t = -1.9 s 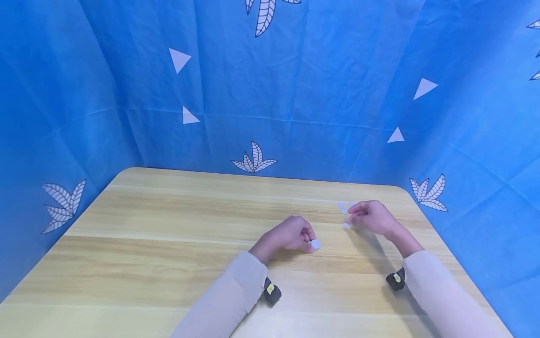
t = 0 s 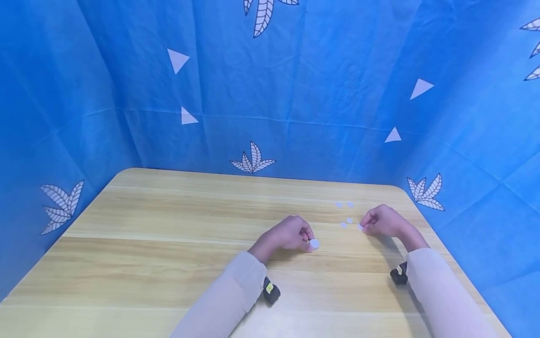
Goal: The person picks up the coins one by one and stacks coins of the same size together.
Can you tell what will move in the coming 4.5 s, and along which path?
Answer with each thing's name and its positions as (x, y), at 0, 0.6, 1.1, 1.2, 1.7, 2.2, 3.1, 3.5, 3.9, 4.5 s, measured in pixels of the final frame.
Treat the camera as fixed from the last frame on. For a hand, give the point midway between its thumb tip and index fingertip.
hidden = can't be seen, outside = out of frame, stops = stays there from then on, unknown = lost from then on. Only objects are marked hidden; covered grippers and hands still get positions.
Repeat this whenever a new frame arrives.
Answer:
medium silver coin: (360, 227) (356, 240) (346, 248) (345, 248) stops
left hand: (309, 249) (309, 248) (310, 248) (310, 248) (310, 248) (311, 237) (330, 204) (332, 201) (338, 204) (336, 206)
right hand: (360, 230) (355, 242) (345, 250) stops

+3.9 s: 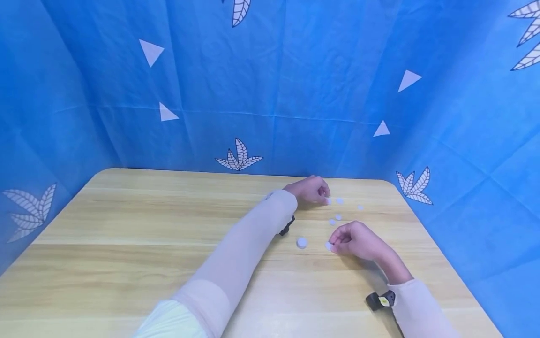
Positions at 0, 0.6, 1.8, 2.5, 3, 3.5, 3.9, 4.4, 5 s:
medium silver coin: (328, 201) (327, 203) (317, 209) (323, 236) (328, 246) stops
left hand: (326, 201) (325, 203) (314, 209) (318, 233) (322, 245) (322, 245) (323, 250) stops
right hand: (329, 248) (330, 249) (328, 250) (329, 251) (330, 251) (330, 251) (330, 251) (331, 252) (340, 239)

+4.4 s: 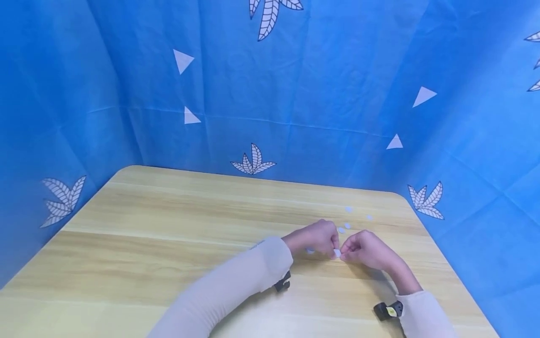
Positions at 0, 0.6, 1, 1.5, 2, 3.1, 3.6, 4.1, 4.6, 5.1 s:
medium silver coin: (349, 209) (349, 209) (349, 209) (349, 209) (349, 211) (352, 208) (358, 218) (359, 233) (356, 242) (348, 252)
right hand: (340, 258) (349, 246) (352, 218) (352, 209) (348, 212) (352, 209) (358, 218) (359, 232) (356, 242) (349, 252)

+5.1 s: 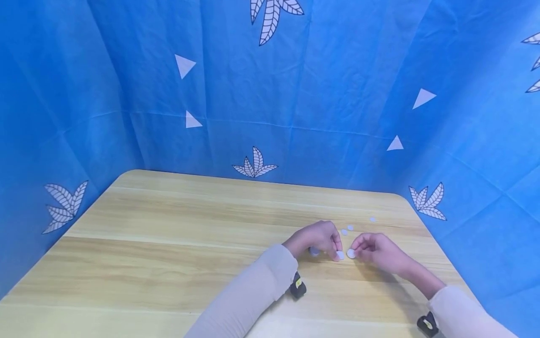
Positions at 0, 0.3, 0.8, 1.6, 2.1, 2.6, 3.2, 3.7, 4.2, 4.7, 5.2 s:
medium silver coin: (351, 253) (349, 253) (344, 254) stops
small silver coin: (372, 219) (372, 219) (372, 219) (372, 219) (372, 219) (372, 219) (372, 219) (373, 220) (375, 222) (376, 227) (373, 239)
right hand: (352, 253) (349, 254) (346, 256) (344, 256) (342, 256) (355, 243) (372, 221) (371, 222) (372, 224) (374, 230) (372, 242)

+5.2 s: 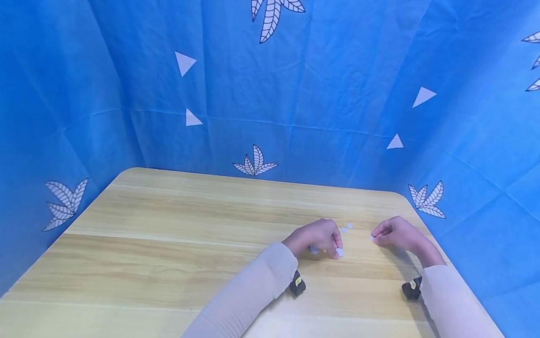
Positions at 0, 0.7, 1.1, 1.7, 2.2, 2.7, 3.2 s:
small silver coin: (373, 238) (366, 252) (364, 253) stops
left hand: (337, 255) (337, 255) (338, 255) (339, 247) (337, 229) (342, 232) (342, 233)
right hand: (371, 240) (364, 254) stops

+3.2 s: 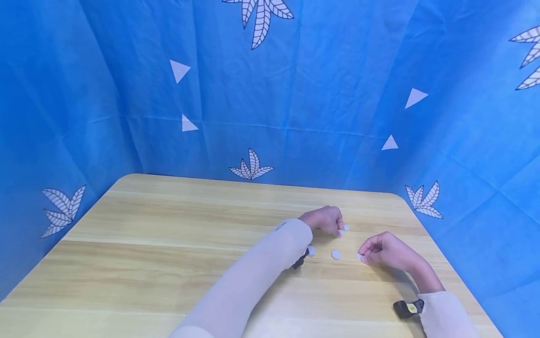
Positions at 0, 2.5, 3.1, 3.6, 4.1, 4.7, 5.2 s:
small silver coin: (341, 233) (357, 255) stops
left hand: (339, 235) (347, 250) (351, 258) (344, 249) (342, 231) stops

